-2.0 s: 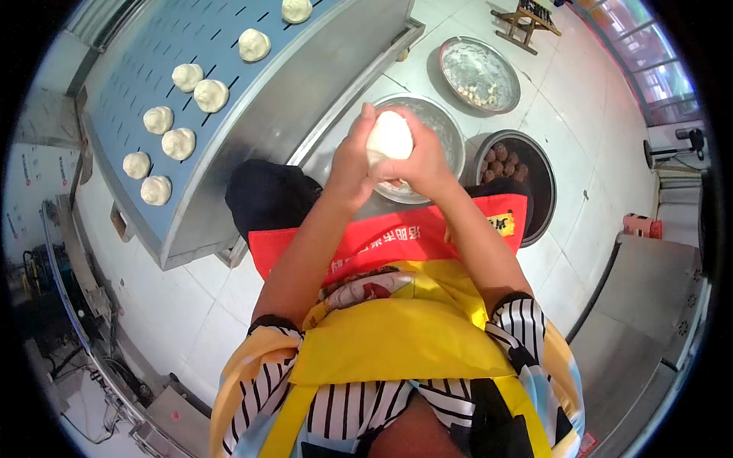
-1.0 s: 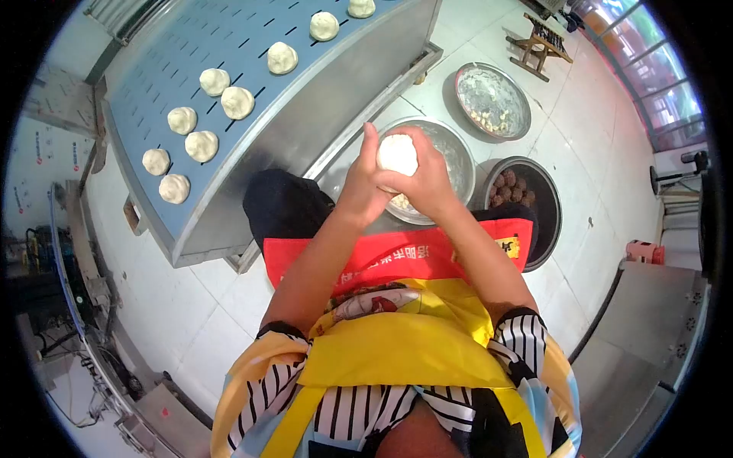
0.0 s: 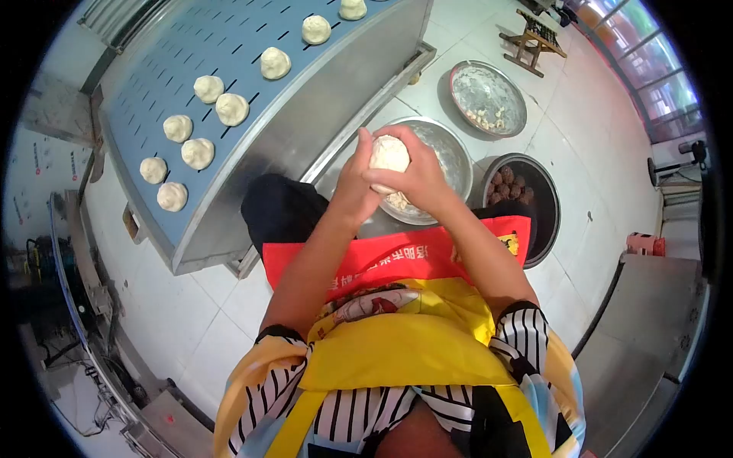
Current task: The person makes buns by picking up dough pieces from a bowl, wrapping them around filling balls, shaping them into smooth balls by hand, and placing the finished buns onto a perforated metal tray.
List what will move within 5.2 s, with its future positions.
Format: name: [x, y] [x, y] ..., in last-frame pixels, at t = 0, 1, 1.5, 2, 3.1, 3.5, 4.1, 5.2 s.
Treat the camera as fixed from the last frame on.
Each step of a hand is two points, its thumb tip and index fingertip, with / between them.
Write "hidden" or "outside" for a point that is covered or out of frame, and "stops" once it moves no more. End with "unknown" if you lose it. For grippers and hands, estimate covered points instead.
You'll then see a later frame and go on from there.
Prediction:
white dough bun: [388, 158] [382, 161] [380, 159] [360, 154] [247, 50] [250, 52] [251, 51] [249, 44]
left hand: [358, 131]/[399, 136] [351, 133]/[392, 141] [338, 135]/[384, 137] [319, 121]/[367, 121] [237, 146]/[224, 137] stops
right hand: [370, 182]/[379, 132] [368, 183]/[371, 132] [366, 179]/[372, 139] [367, 176]/[345, 140] [254, 49]/[236, 48] [258, 50]/[241, 53] [249, 61]/[240, 47] [216, 102]/[199, 94]

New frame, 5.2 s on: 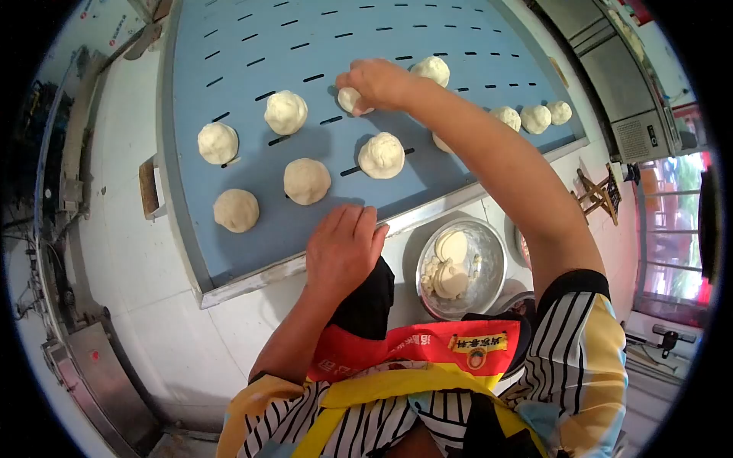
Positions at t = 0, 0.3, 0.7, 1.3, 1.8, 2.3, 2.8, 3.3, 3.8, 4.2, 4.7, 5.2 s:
round dough wrapper: [454, 246] [454, 246] [454, 246] [454, 246] [482, 239] [535, 238] [513, 247] [490, 239] [480, 239] [470, 244] [463, 249] [463, 249]
left hand: [382, 230]/[372, 212] [383, 230]/[370, 213] [434, 240]/[425, 219] [524, 238]/[522, 232] [521, 243]/[519, 233] [517, 248]/[518, 239] [516, 252]/[518, 243] [515, 251]/[511, 239] [511, 254]/[513, 241] [511, 254]/[510, 242] [502, 257]/[503, 247] [505, 268]/[505, 257]
right hand: [358, 118]/[338, 84] [439, 42]/outside [518, 276]/[520, 263] [465, 278]/[470, 272] [460, 240]/[464, 232] [462, 264]/[467, 261] [460, 256]/[468, 247] [459, 243]/[464, 240] [461, 244]/[464, 242] [464, 255]/[465, 248] [463, 267]/[468, 265] [456, 272]/[467, 271]

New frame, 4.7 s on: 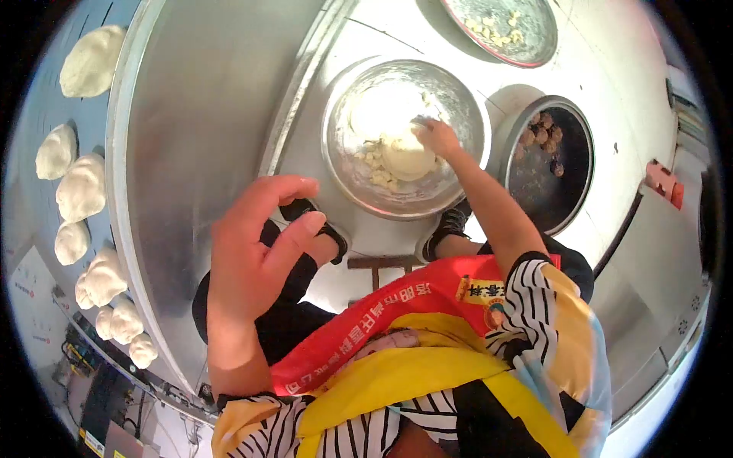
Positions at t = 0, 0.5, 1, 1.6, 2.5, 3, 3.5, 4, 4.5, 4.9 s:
round dough wrapper: [379, 113] [379, 113] [379, 113] [379, 113] [379, 122] [380, 125] [404, 135] [458, 179] [487, 311] [558, 267]
stack of dough wrappers: [408, 155] [407, 155] [406, 157] [422, 170] stops
left hand: [314, 219]/[305, 190] [353, 219]/[346, 189] [348, 219]/[343, 187] [338, 245]/[342, 209] [332, 237]/[330, 200] [336, 239]/[333, 201] [346, 234]/[338, 197] [338, 177]/[333, 143] [410, 317]/[495, 242] [517, 264]/[544, 219]
right hand: [410, 132]/[421, 119] [406, 143]/[427, 125] [406, 153]/[424, 131] [435, 170]/[454, 145] [384, 119]/[389, 100] [392, 130]/[383, 127] [423, 148]/[421, 147] [474, 178]/[468, 166] [516, 288]/[518, 248] [594, 264]/[587, 223]

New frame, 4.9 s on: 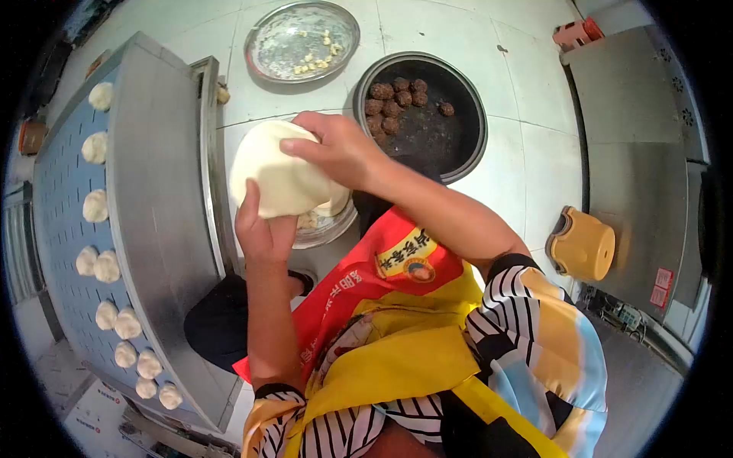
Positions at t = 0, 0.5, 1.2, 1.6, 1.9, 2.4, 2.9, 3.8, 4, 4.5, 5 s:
round dough wrapper: [281, 169] [289, 156] [279, 138] [205, 291] [226, 345] [240, 367] [246, 357] [254, 358] [254, 347] [254, 341] [237, 335]
brown filling ball: hidden [390, 125] [348, 114] [251, 222] [255, 273] [267, 287] [272, 285] [286, 295] [284, 287] [284, 285] [270, 280]
left hand: [229, 188]/[257, 157] [239, 177]/[271, 154] [257, 155]/[292, 141] [252, 229]/[253, 200] [248, 282]/[252, 249] [259, 292]/[265, 260] [260, 286]/[259, 259] [286, 300]/[283, 268] [279, 288]/[280, 265] [276, 285]/[274, 262] [269, 281]/[265, 259]
right hand: [288, 143]/[293, 129] [392, 119]/[401, 124] [347, 126]/[343, 110] [262, 214]/[256, 190] [259, 224]/[263, 225] [264, 258]/[268, 253] [268, 260]/[270, 256] [286, 282]/[286, 278] [283, 274]/[283, 270] [277, 271]/[274, 268] [273, 273]/[270, 266]

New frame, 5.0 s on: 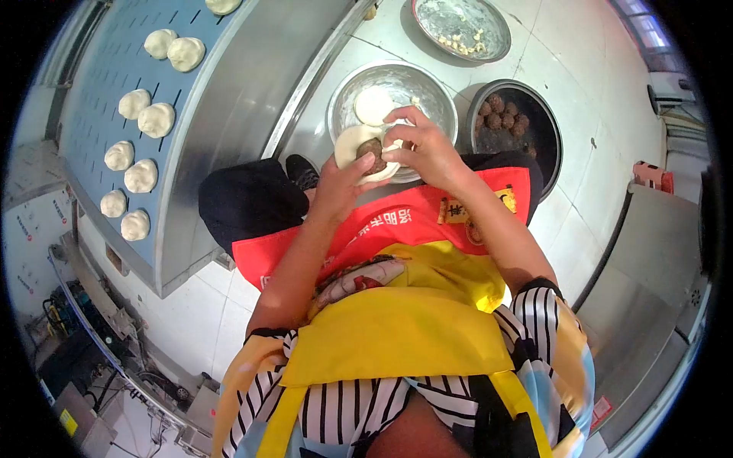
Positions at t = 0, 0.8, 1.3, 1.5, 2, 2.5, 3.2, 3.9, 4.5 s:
round dough wrapper: [364, 153] [369, 156] [373, 154] [368, 159] [370, 159] [370, 168] [364, 173] [359, 169] [376, 173]
left hand: [369, 155]/[369, 138] [367, 148]/[370, 131] [366, 144]/[367, 130] [366, 151]/[370, 139] [343, 143]/[366, 132] [333, 138]/[375, 139] [334, 142]/[366, 141] [336, 135]/[370, 144] [356, 132]/[383, 140]
right hand: [386, 149]/[391, 140] [381, 158]/[384, 150] [383, 148]/[390, 137] [385, 162]/[386, 146] [386, 150]/[385, 144] [377, 165]/[375, 156] [369, 178]/[370, 167] [362, 175]/[358, 136] [357, 177]/[360, 151]

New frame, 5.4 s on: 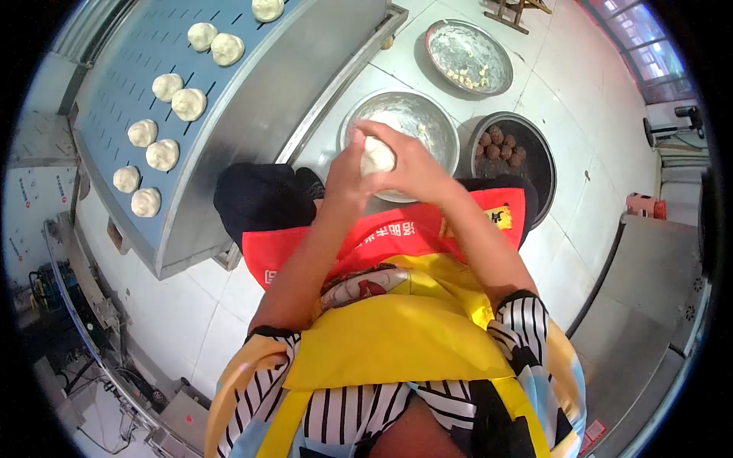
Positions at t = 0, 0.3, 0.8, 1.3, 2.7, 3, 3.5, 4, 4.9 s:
round dough wrapper: [377, 157] [384, 159] [381, 158] [387, 159] [386, 165] [384, 164] [373, 157] [372, 158] [370, 139]
left hand: [349, 131]/[375, 131] [355, 122]/[384, 129] [353, 121]/[382, 126] [365, 124]/[390, 129] [366, 134]/[388, 138] [359, 131]/[385, 137] [357, 134]/[365, 130] [329, 130]/[381, 126] [373, 147]/[366, 118]
right hand: [361, 169]/[360, 139] [361, 164]/[363, 135] [361, 162]/[362, 141] [368, 155]/[363, 124] [364, 161]/[362, 144] [363, 160]/[360, 140] [371, 150]/[391, 142] [387, 150]/[386, 136] [414, 96]/[404, 102]

